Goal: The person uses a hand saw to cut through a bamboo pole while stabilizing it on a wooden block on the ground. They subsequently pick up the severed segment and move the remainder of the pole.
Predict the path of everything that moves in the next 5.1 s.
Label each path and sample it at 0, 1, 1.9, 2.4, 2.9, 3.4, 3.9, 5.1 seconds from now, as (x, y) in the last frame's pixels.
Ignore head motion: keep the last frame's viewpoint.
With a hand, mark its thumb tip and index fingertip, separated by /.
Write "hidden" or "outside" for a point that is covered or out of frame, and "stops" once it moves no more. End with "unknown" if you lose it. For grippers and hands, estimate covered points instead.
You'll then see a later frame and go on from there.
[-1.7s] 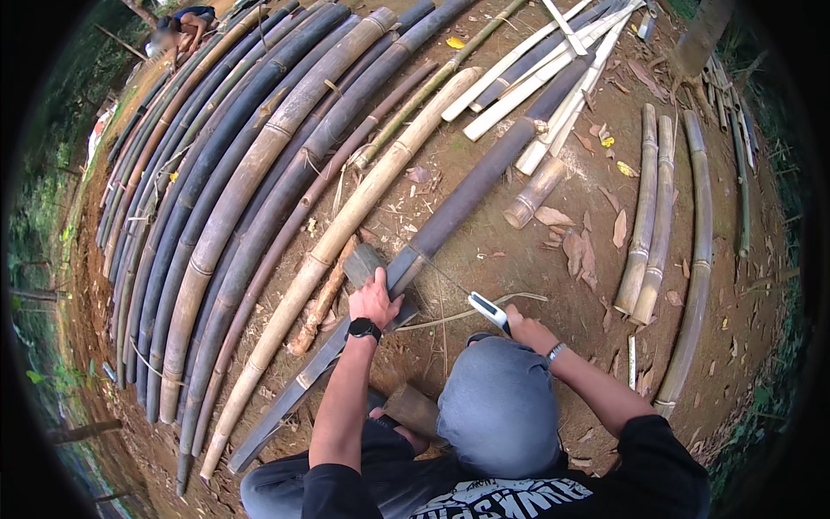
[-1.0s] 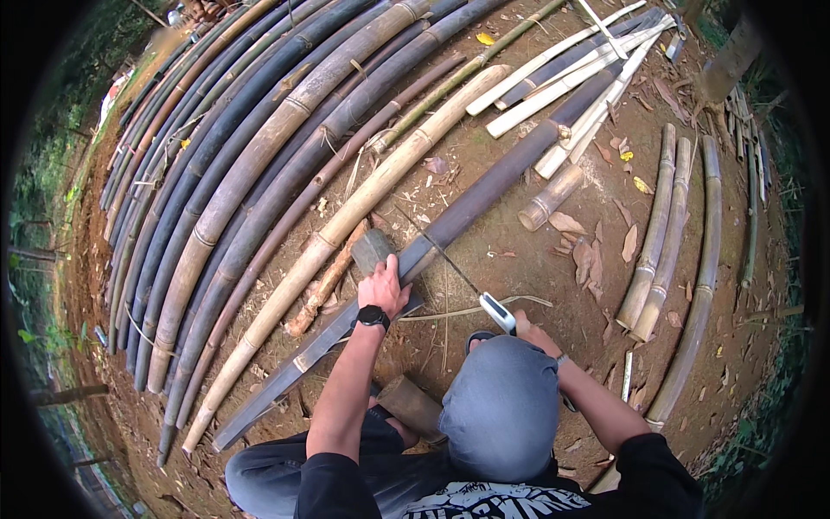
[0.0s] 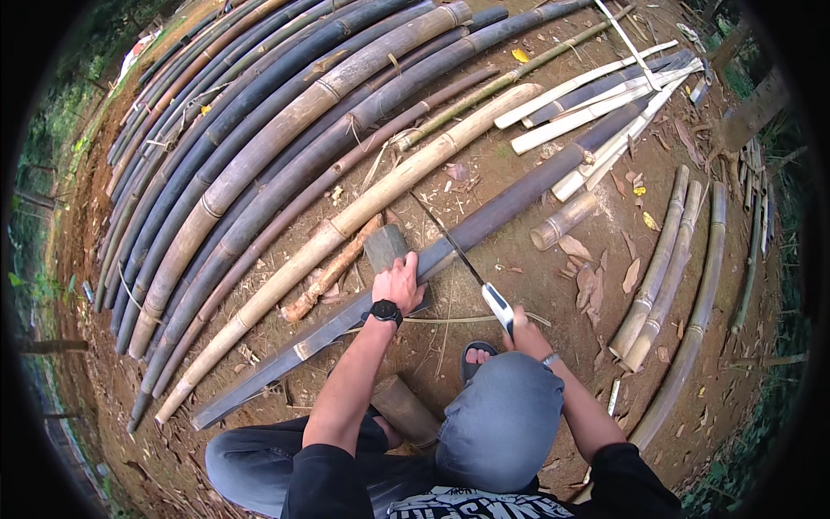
hand saw with white and black handle: (484, 285) (479, 260) (487, 270) (494, 300) (493, 311) (484, 289) (502, 312) (488, 279)
dark purple-brown bamboo pole: (454, 243) (453, 248) (449, 249) (452, 257) (451, 265) (449, 254) (448, 251) (450, 246)
split bamboo strip, dark outside and pale inside: (329, 331) (318, 338) (315, 341) (335, 307) (350, 287) (333, 318) (315, 336) (316, 341)
right hand: (507, 335)/(517, 317) (502, 316)/(514, 297) (511, 328)/(523, 309) (509, 340)/(521, 319) (504, 345)/(516, 327) (503, 337)/(517, 322) (510, 336)/(525, 322) (502, 324)/(518, 308)

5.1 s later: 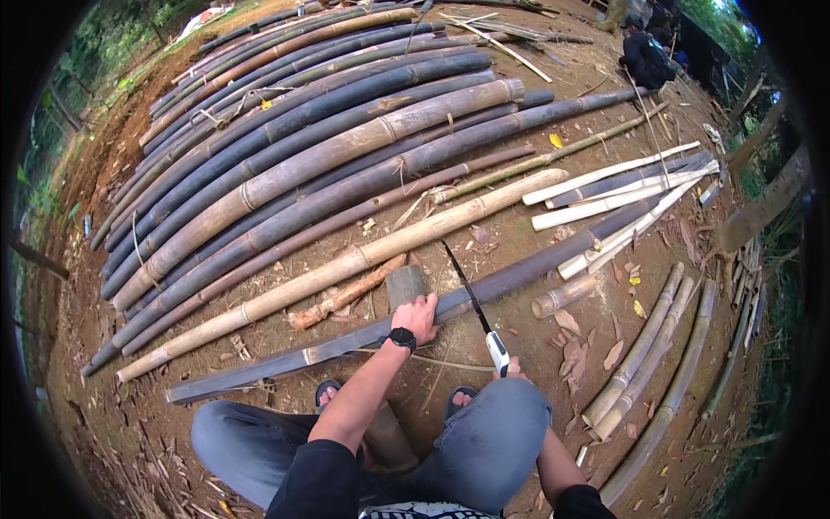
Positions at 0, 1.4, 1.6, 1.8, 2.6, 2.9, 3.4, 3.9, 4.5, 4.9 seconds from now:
hand saw with white and black handle: (490, 333) (521, 352) stops
dark purple-brown bamboo pole: (464, 297) (673, 422) (673, 422) (673, 422) (673, 422) (464, 310) (449, 307) (406, 301) (402, 304) (413, 303)
split bamboo strip, dark outside and pale inside: (331, 348) hidden (640, 23) (709, 173) (600, 370) (614, 354) stops
right hand: (495, 375)/(511, 364) (396, 258)/(518, 99) (523, 220)/(583, 160) (627, 328)/(638, 318) (597, 367)/(617, 362) (541, 344)/(543, 343) (530, 275)/(518, 286) (491, 280)/(485, 281) (483, 283)/(475, 286) (498, 278)/(488, 279)

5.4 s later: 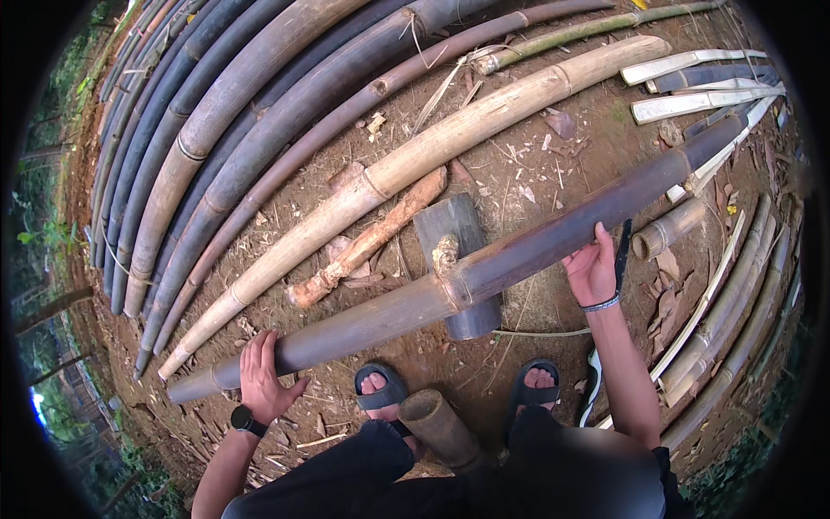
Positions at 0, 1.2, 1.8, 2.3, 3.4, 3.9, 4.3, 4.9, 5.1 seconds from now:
dark purple-brown bamboo pole: (456, 287) (547, 246) (552, 251) (534, 234) (509, 243) (500, 248) (507, 256) (532, 285) (532, 285)
left hand: (302, 379)/(274, 330) (369, 337)/(347, 292) (375, 302)/(374, 274) (403, 326)/(369, 282) (379, 322)/(354, 284) (354, 330)/(332, 297) (322, 329)/(293, 307) (234, 342)/(342, 308) (258, 339)/(366, 308)
right hand: (601, 221)/(579, 213) (630, 332)/(629, 349) (596, 346)/(598, 353) (573, 362)/(596, 356) (579, 331)/(587, 323) (580, 337)/(587, 328) (570, 335)/(577, 324) (563, 340)/(570, 330) (566, 341)/(574, 330)

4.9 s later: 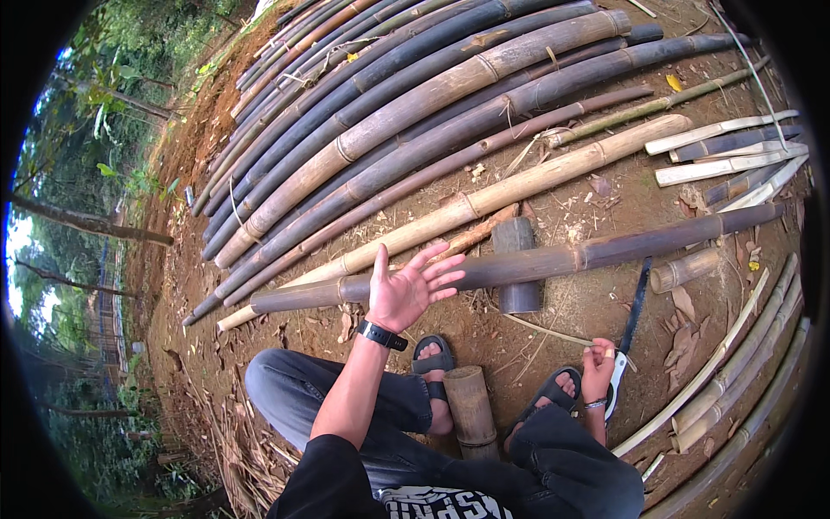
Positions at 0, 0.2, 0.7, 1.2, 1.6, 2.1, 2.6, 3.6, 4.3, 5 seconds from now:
hand saw with white and black handle: (622, 350) (622, 350) (622, 350) (622, 350) (622, 350) (622, 350) (620, 354) (616, 385) (591, 319) (593, 313)
dark purple-brown bamboo pole: (551, 261) (551, 261) (573, 258) (575, 255) (573, 252) (572, 254) (571, 241) (560, 239) (568, 240) (572, 240)
left hand: (378, 241)/(447, 245) (398, 240)/(460, 247) (459, 300)/(447, 256) (455, 293)/(448, 260) (469, 294)/(460, 249) (476, 286)/(464, 254) (471, 272)/(460, 241) (468, 270)/(454, 237) (481, 272)/(469, 231) (536, 267)/(512, 234)
right hand: (586, 349)/(594, 342) (589, 350)/(596, 342) (617, 322)/(610, 313) (631, 247)/(625, 248) (628, 242)/(622, 246) (621, 361)/(636, 359) (599, 397)/(616, 397) (589, 421)/(605, 413) (576, 364)/(594, 353) (580, 356)/(602, 340)

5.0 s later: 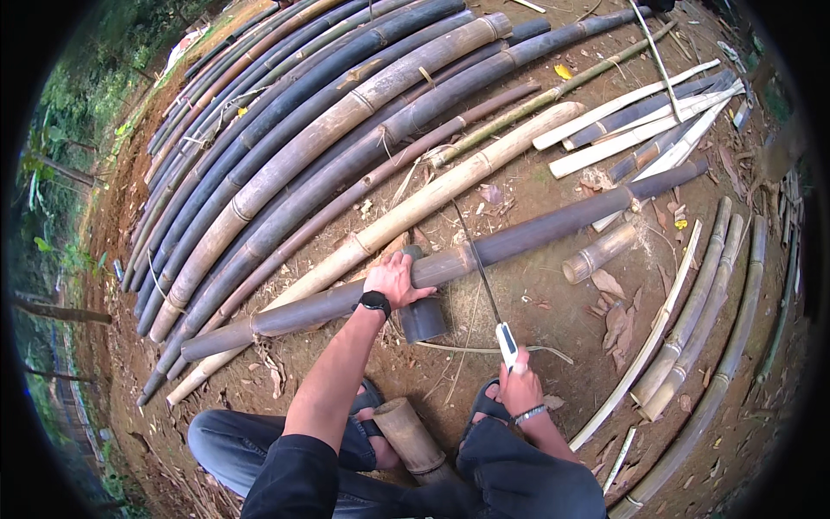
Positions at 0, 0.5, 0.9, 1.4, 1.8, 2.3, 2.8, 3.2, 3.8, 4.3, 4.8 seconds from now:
hand saw with white and black handle: (501, 324) (504, 321) (506, 299) (512, 342) (508, 319) (507, 315) (509, 319) (504, 283) (510, 308) (514, 337) (504, 309)
right hand: (502, 367)/(521, 346) (506, 362)/(524, 345) (509, 352)/(527, 329) (509, 371)/(528, 350) (509, 357)/(527, 336) (513, 367)/(530, 347) (515, 361)/(530, 338) (515, 346)/(532, 323) (514, 356)/(532, 335) (515, 371)/(531, 352) (508, 361)/(524, 342)

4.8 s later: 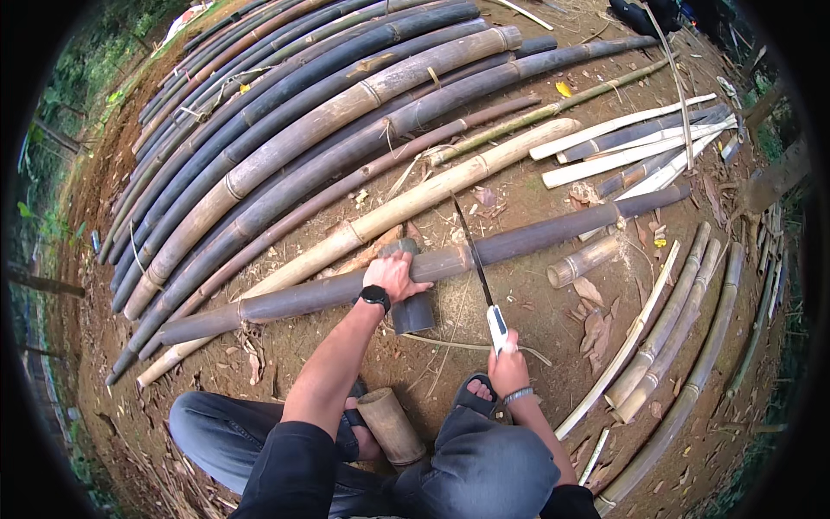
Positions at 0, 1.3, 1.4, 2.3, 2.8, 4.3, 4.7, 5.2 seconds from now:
hand saw with white and black handle: (492, 306) (487, 297) (486, 296) (494, 314) (496, 317) (497, 300) (493, 277) (507, 338)
right hand: (493, 356)/(509, 339) (488, 341)/(503, 324) (491, 348)/(506, 332) (496, 361)/(513, 345) (495, 346)/(511, 329) (496, 350)/(515, 332) (497, 334)/(513, 313) (502, 370)/(522, 350)

